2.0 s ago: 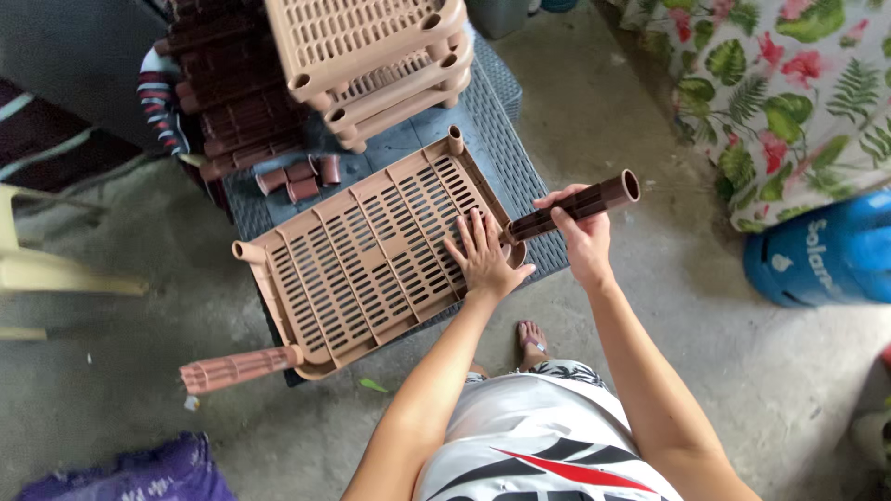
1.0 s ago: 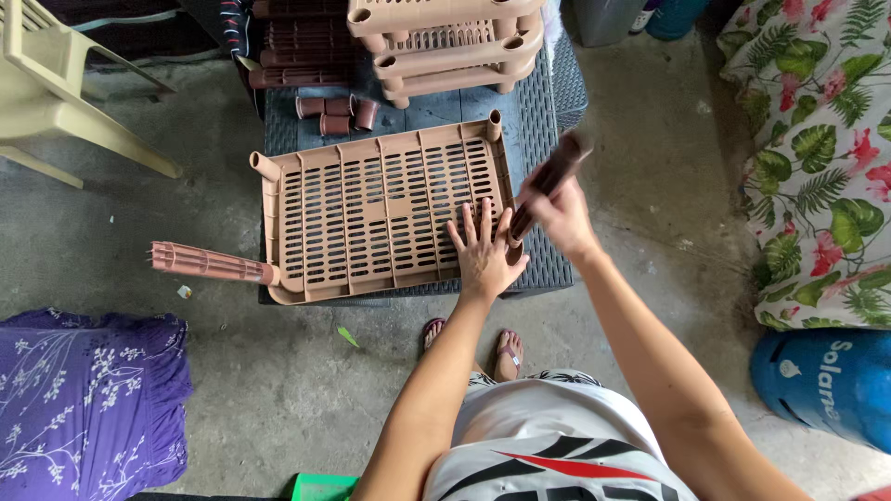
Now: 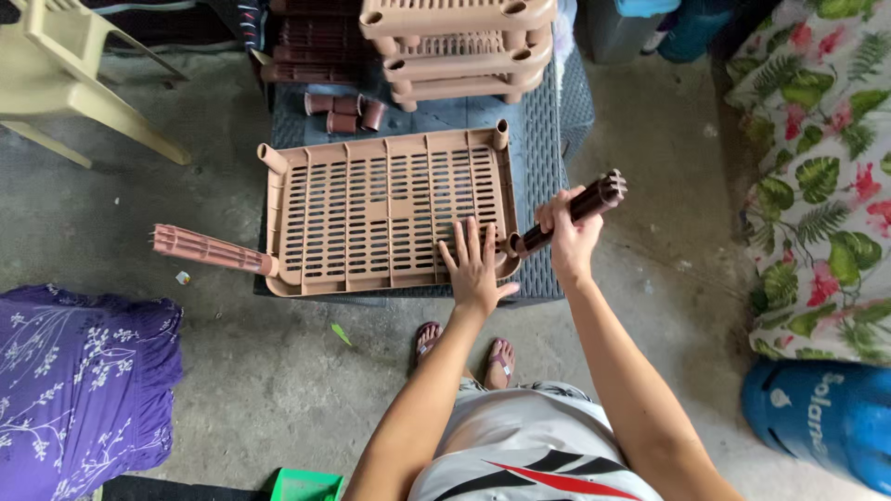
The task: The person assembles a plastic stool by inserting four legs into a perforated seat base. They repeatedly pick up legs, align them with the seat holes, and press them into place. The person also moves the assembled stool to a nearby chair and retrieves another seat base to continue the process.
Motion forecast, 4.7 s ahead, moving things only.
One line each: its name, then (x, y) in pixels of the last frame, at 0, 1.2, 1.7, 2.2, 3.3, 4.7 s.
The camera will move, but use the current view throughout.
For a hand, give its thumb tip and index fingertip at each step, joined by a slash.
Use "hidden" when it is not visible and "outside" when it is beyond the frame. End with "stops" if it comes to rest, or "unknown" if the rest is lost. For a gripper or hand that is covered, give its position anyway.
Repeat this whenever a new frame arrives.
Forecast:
dark brown plastic leg: (568, 214) (525, 221) (522, 222) (526, 224) stops
left hand: (520, 289)/(488, 220) (493, 246)/(487, 236) (519, 287)/(503, 234) (516, 284)/(503, 233) (524, 281)/(505, 235) (505, 299)/(503, 236)
right hand: (561, 189)/(565, 203) (509, 210)/(514, 215) (506, 207)/(510, 215) (510, 212)/(512, 218) (510, 198)/(516, 208) (515, 201)/(518, 212)

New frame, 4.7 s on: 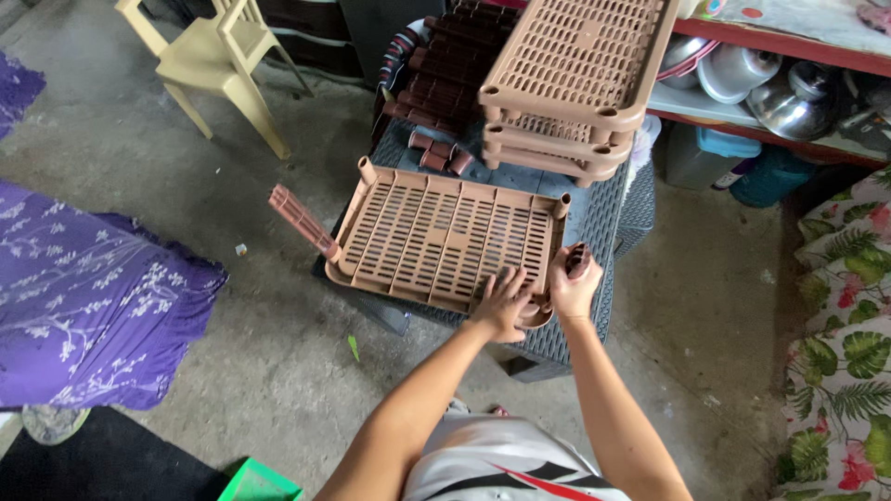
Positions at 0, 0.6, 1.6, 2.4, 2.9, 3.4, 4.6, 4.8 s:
dark brown plastic leg: (568, 273) (551, 284) stops
dark brown plastic leg: (425, 118) (425, 118) (425, 118) (425, 118) (415, 123) (384, 122) (639, 171) (643, 187)
left hand: (522, 339)/(537, 282) (464, 232)/(461, 210) (445, 203)/(431, 173) (395, 119)/(390, 106) (398, 123)/(396, 114) (369, 110)/(371, 103) (557, 292)/(560, 246) (558, 292)/(564, 246)
right hand: (561, 246)/(560, 257) (458, 213)/(468, 192) (429, 232)/(446, 199) (348, 133)/(358, 129) (377, 166)/(387, 162) (390, 162)/(428, 143) (618, 186)/(610, 176) (652, 185)/(633, 190)

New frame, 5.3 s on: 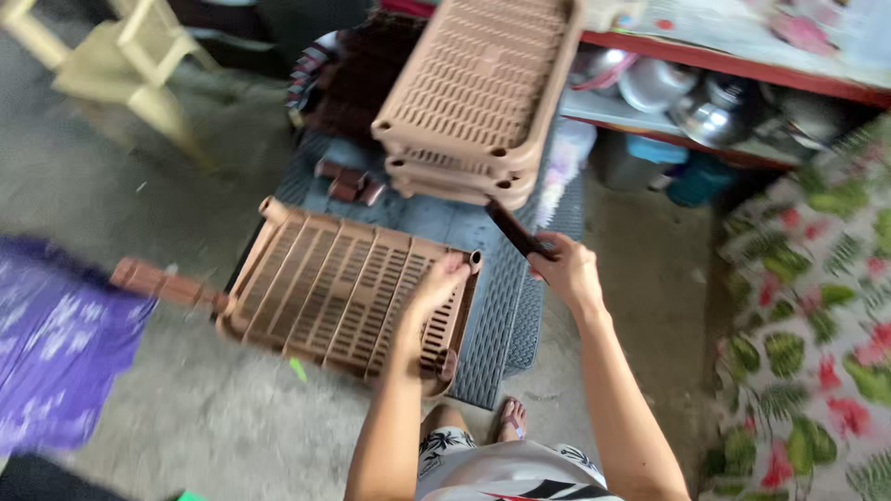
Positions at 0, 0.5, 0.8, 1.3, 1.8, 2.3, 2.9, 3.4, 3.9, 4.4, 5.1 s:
tan perforated seat base: (348, 295) (348, 295) (385, 296) (367, 284) stops
dark brown plastic leg: (521, 232) (516, 229) (524, 219) (520, 185) (512, 195) (510, 208) (502, 204) (499, 202) (495, 209) (499, 201) (492, 225)
left hand: (470, 267)/(471, 258) (548, 271)/(496, 223) (525, 245)/(503, 237) (492, 268)/(479, 259) (497, 255)/(484, 252) (499, 256)/(485, 258) (507, 264)/(466, 252) (502, 265)/(469, 254) (501, 267)/(474, 251) (502, 268)/(473, 252) (522, 267)/(485, 248)
right hand: (534, 258)/(540, 237) (523, 218)/(530, 205) (502, 219)/(514, 201) (507, 164)/(509, 147) (492, 191)/(500, 173) (487, 207)/(489, 206) (479, 204)/(492, 207) (473, 202)/(486, 207) (471, 214)/(484, 212) (476, 206)/(489, 206) (499, 255)/(519, 224)

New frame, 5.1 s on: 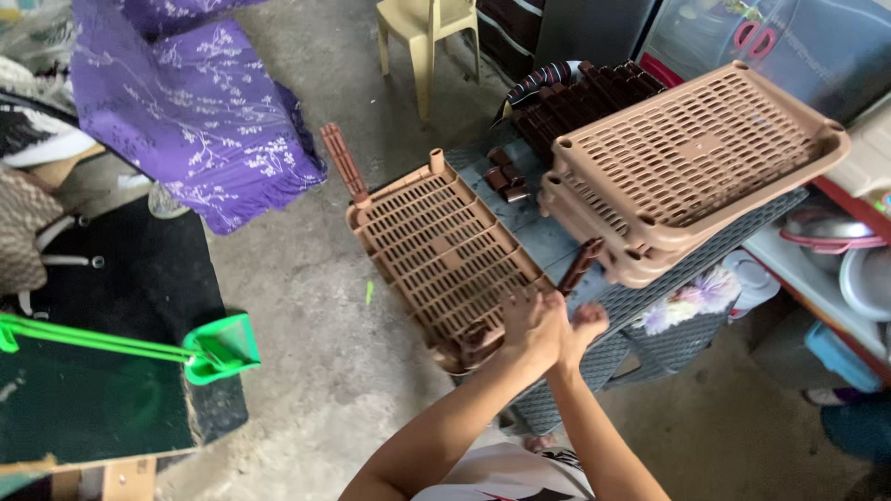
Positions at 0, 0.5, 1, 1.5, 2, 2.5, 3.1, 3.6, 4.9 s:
short brown plastic foot cap: (498, 157) (498, 157) (498, 157) (498, 157) (498, 157) (498, 157) (488, 165) (482, 150) (470, 158)
left hand: (561, 322)/(542, 284) (423, 290)/(425, 257) (341, 222)/(333, 202) (359, 192)/(369, 182) (368, 161)/(372, 165) (437, 140)/(439, 141) (472, 188)/(499, 172) (480, 156)/(485, 159) (512, 148)/(517, 134)
right hand: (550, 299)/(589, 288) (421, 258)/(435, 238) (350, 211)/(360, 198) (356, 155)/(362, 149) (355, 112)/(344, 113) (441, 179)/(444, 196) (413, 203)/(442, 207) (430, 194)/(454, 204) (479, 165)/(492, 177)

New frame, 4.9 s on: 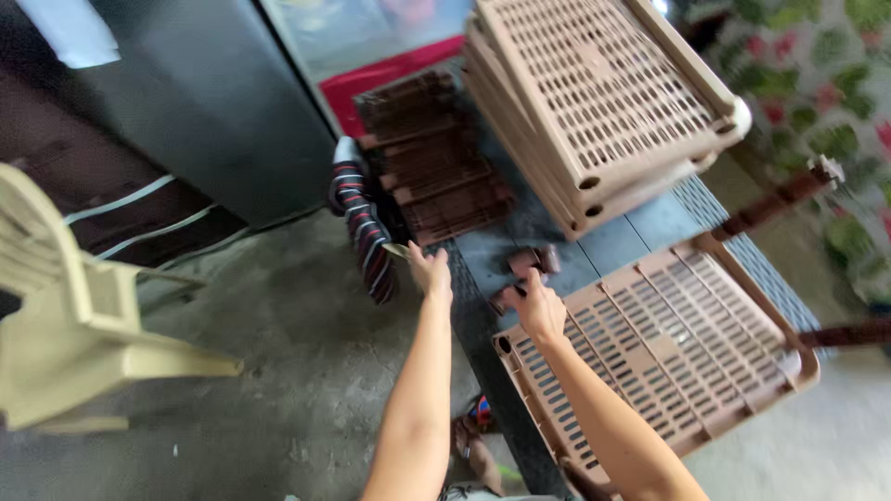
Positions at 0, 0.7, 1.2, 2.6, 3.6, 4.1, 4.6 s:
tan perforated seat base: (651, 354) (651, 354) (666, 344) (668, 341) (660, 332) (671, 349) (667, 362)
dark brown plastic leg: (464, 224) (495, 248) (539, 318) (568, 310) (531, 327) (538, 335) (527, 342)
left hand: (442, 250)/(413, 241) (442, 277)/(452, 281) (524, 347)/(505, 328) (517, 354)/(501, 331) (527, 358)/(510, 355) (528, 369)/(520, 372) (525, 380)/(521, 387)
right hand: (507, 292)/(528, 277) (511, 275)/(502, 265) (553, 331)/(543, 292) (558, 289)/(573, 275) (509, 316)/(514, 309) (503, 321)/(518, 330) (504, 317)/(513, 324)

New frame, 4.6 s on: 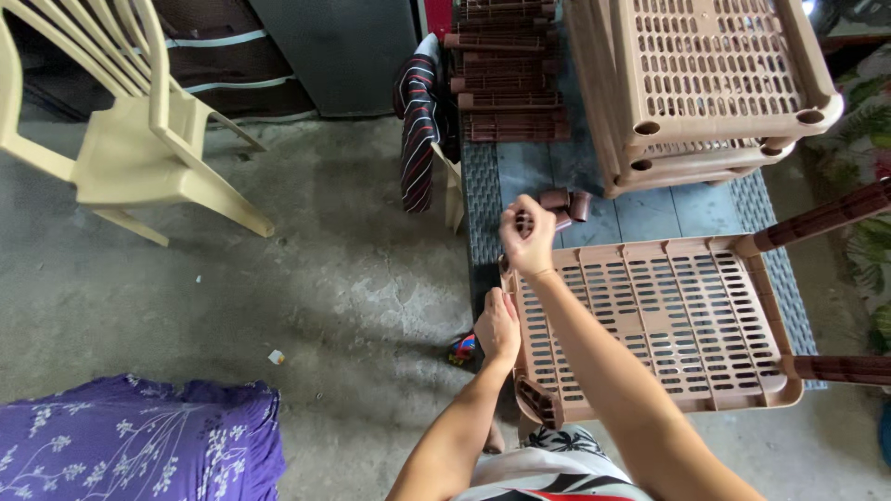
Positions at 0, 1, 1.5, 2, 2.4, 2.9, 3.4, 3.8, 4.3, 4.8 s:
tan perforated seat base: (642, 323) (660, 325) (651, 312) (649, 313) (662, 328) (651, 332) (648, 341) stops
left hand: (508, 294)/(502, 300) (514, 288)/(508, 297) (511, 284)/(507, 295) (507, 284)/(503, 294) (526, 272)/(492, 254) (538, 244)/(530, 229) (510, 298)/(478, 272) (500, 308)/(491, 273) (530, 306)/(535, 308) (660, 194)/(655, 173)
right hand: (509, 207)/(515, 217) (511, 220)/(519, 225) (495, 215)/(501, 218) (516, 195)/(521, 209) (520, 275)/(549, 224) (541, 322)/(583, 290) (556, 312)/(558, 296) (505, 318)/(509, 289) (550, 331)/(557, 314) (615, 283)/(602, 269)

